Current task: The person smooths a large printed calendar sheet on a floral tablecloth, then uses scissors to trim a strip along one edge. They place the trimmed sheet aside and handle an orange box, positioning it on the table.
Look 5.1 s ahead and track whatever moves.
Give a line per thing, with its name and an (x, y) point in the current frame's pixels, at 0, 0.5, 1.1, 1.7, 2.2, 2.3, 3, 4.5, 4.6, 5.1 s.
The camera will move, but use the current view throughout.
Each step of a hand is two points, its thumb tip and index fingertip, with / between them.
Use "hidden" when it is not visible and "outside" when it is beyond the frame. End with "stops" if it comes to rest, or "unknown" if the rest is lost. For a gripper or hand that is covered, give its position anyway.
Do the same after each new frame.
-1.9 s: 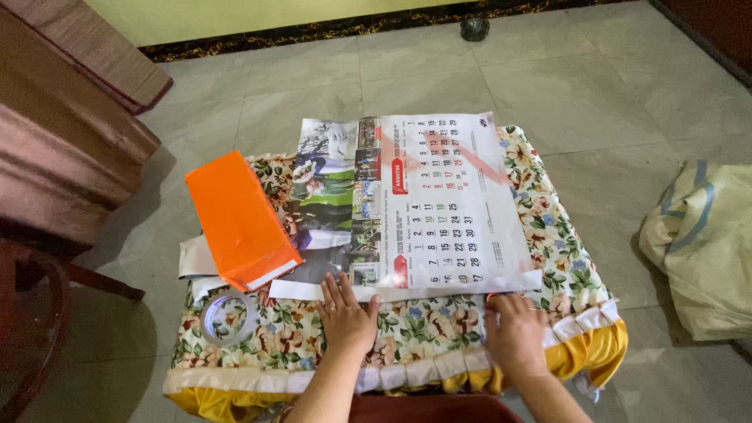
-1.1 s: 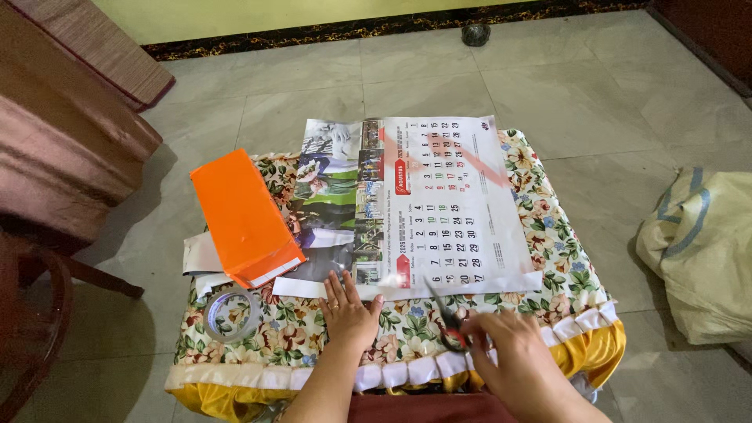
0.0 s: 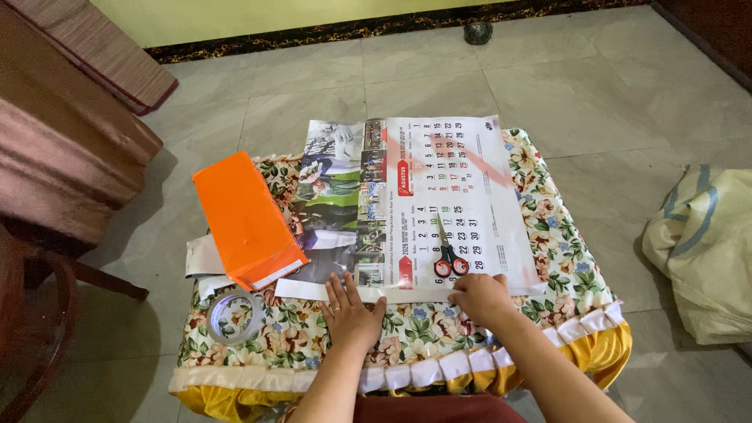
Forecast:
left hand: (384, 298)/(343, 272) (384, 299)/(344, 272) (386, 299)/(344, 272) (411, 298)/(381, 295) (410, 299)/(380, 292) (410, 300)/(380, 291) (420, 304)/(380, 290) stops
right hand: (451, 296)/(458, 297) (470, 298)/(479, 298) (491, 296)/(499, 291) (487, 291)/(492, 292) (486, 295)/(502, 292) (489, 295)/(507, 290) (465, 314)/(457, 288) (467, 332)/(483, 281) (466, 335)/(479, 285) (477, 332)/(521, 294)

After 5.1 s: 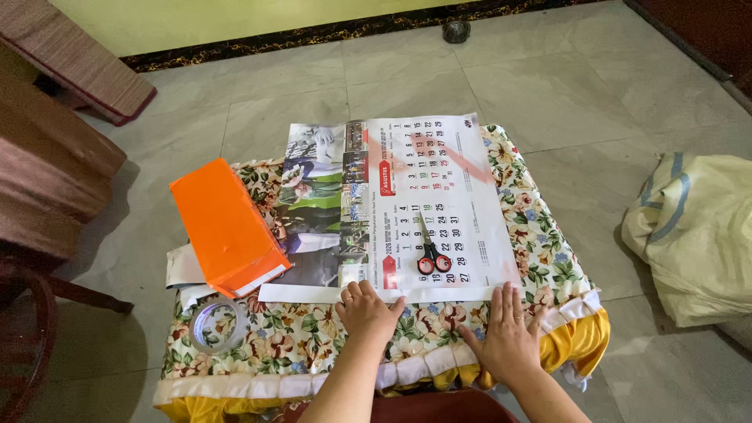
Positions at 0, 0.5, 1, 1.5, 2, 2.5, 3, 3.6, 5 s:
left hand: (405, 300)/(365, 290) (381, 294)/(342, 281) (341, 295)/(307, 293) (339, 294)/(307, 292) (338, 294)/(308, 292) (338, 295)/(308, 291) (427, 300)/(415, 284) (418, 292)/(412, 282) (452, 338)/(459, 303)
right hand: (461, 328)/(503, 288) (465, 327)/(508, 291) (447, 324)/(489, 283) (392, 343)/(411, 287) (463, 320)/(489, 272) (502, 300)/(510, 286) (490, 301)/(490, 293) (483, 300)/(491, 292) (499, 300)/(518, 295)

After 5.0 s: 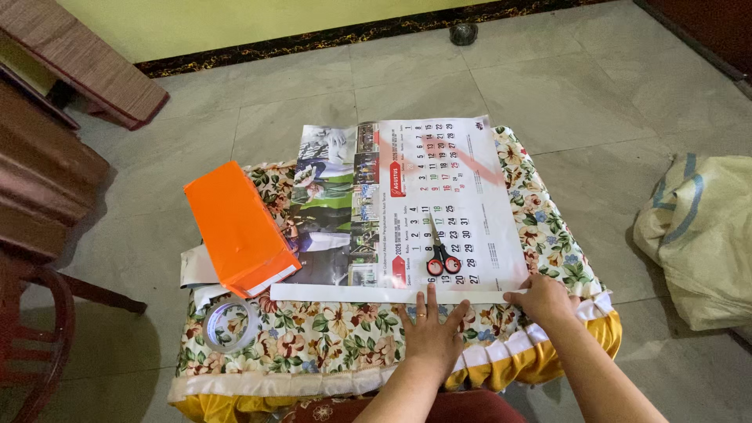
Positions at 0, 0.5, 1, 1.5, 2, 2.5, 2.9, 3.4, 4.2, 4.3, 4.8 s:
left hand: (459, 335)/(465, 301) (461, 338)/(465, 301) (459, 339)/(465, 299) (457, 335)/(466, 298) (459, 335)/(459, 296) (409, 325)/(392, 283) (355, 313)/(328, 279) (287, 298)/(270, 285) (287, 309)/(279, 312) (291, 309)/(278, 314) (298, 323)/(301, 330)
right hand: (506, 298)/(525, 293) (465, 336)/(472, 298) (470, 340)/(478, 295) (483, 332)/(508, 298) (481, 328)/(517, 292) (481, 328)/(515, 292) (481, 327)/(515, 291) (483, 326)/(516, 289) (493, 328)/(526, 288) (493, 327)/(527, 287) (503, 323)/(536, 284)

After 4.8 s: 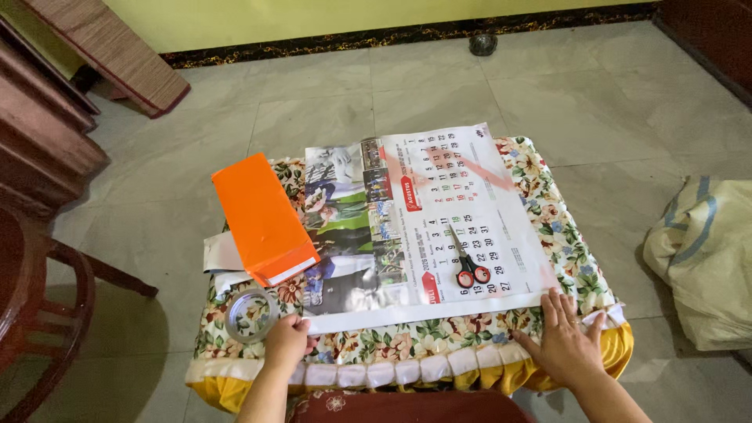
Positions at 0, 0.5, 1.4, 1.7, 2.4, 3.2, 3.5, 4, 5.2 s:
left hand: (309, 319)/(311, 327) (308, 324)/(303, 329) (319, 322)/(315, 324) (322, 302)/(316, 300) (322, 324)/(311, 325) (321, 326)/(302, 304) (327, 341)/(346, 314) (347, 365)/(351, 323) (346, 356)/(346, 319)
right hand: (514, 332)/(548, 295) (511, 327)/(546, 291) (380, 358)/(387, 312) (380, 344)/(383, 302) (381, 346)/(382, 309) (379, 346)/(367, 320) (381, 347)/(365, 319) (398, 365)/(363, 326) (505, 310)/(526, 276)

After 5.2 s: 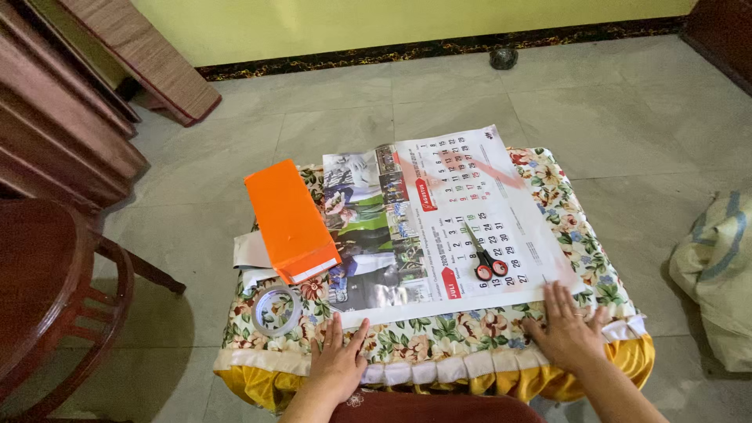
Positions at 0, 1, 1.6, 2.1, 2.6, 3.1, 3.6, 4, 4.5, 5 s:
left hand: (365, 355)/(366, 319) (369, 325)/(363, 303) (366, 332)/(358, 323) (357, 335)/(349, 324) (356, 339)/(340, 310) (359, 313)/(353, 298) (407, 374)/(385, 327) (401, 382)/(384, 325) (401, 380)/(387, 324) (417, 370)/(398, 316)
right hand: (525, 318)/(547, 285) (564, 307)/(564, 286) (411, 323)/(412, 308) (410, 323)/(410, 317) (412, 330)/(416, 322) (409, 329)/(418, 310) (411, 328)/(416, 309) (407, 367)/(412, 320) (456, 345)/(464, 300) (459, 349)/(466, 304)

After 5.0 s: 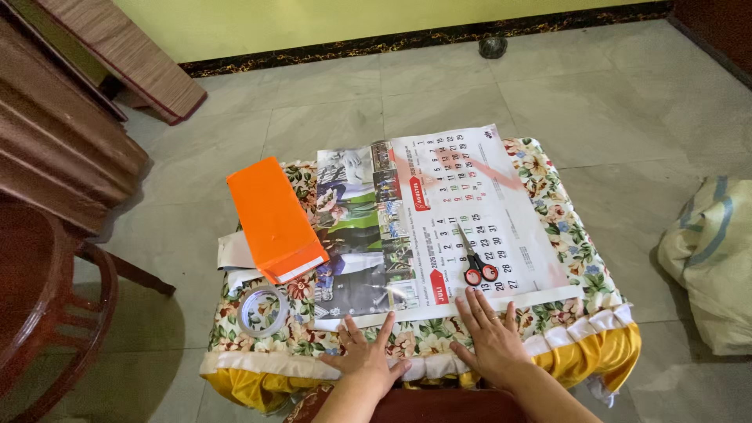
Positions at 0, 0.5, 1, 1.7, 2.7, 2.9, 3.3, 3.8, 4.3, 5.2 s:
red and black scissors: (474, 260) (474, 260) (474, 260) (474, 260) (474, 260) (474, 260) (474, 260) (474, 260) (478, 267) (499, 297)
large printed calendar sheet: (429, 223) (430, 225) (432, 226) (438, 227) (434, 225) (434, 226) (436, 226) (435, 226) (432, 225) (447, 210)
left hand: (409, 366)/(389, 312) (436, 366)/(417, 316) (439, 365)/(410, 315) (367, 345)/(318, 316) (397, 352)/(366, 317) (368, 346)/(332, 319) (395, 339)/(363, 300) (432, 360)/(422, 314) (378, 343)/(377, 308) (420, 307)/(427, 300)
right hand: (451, 344)/(458, 299) (450, 339)/(450, 295) (460, 346)/(462, 302) (527, 332)/(562, 297) (521, 331)/(556, 296) (522, 331)/(557, 296) (520, 330)/(554, 296) (510, 301)/(525, 276) (473, 284)/(494, 277) (496, 297)/(493, 299)

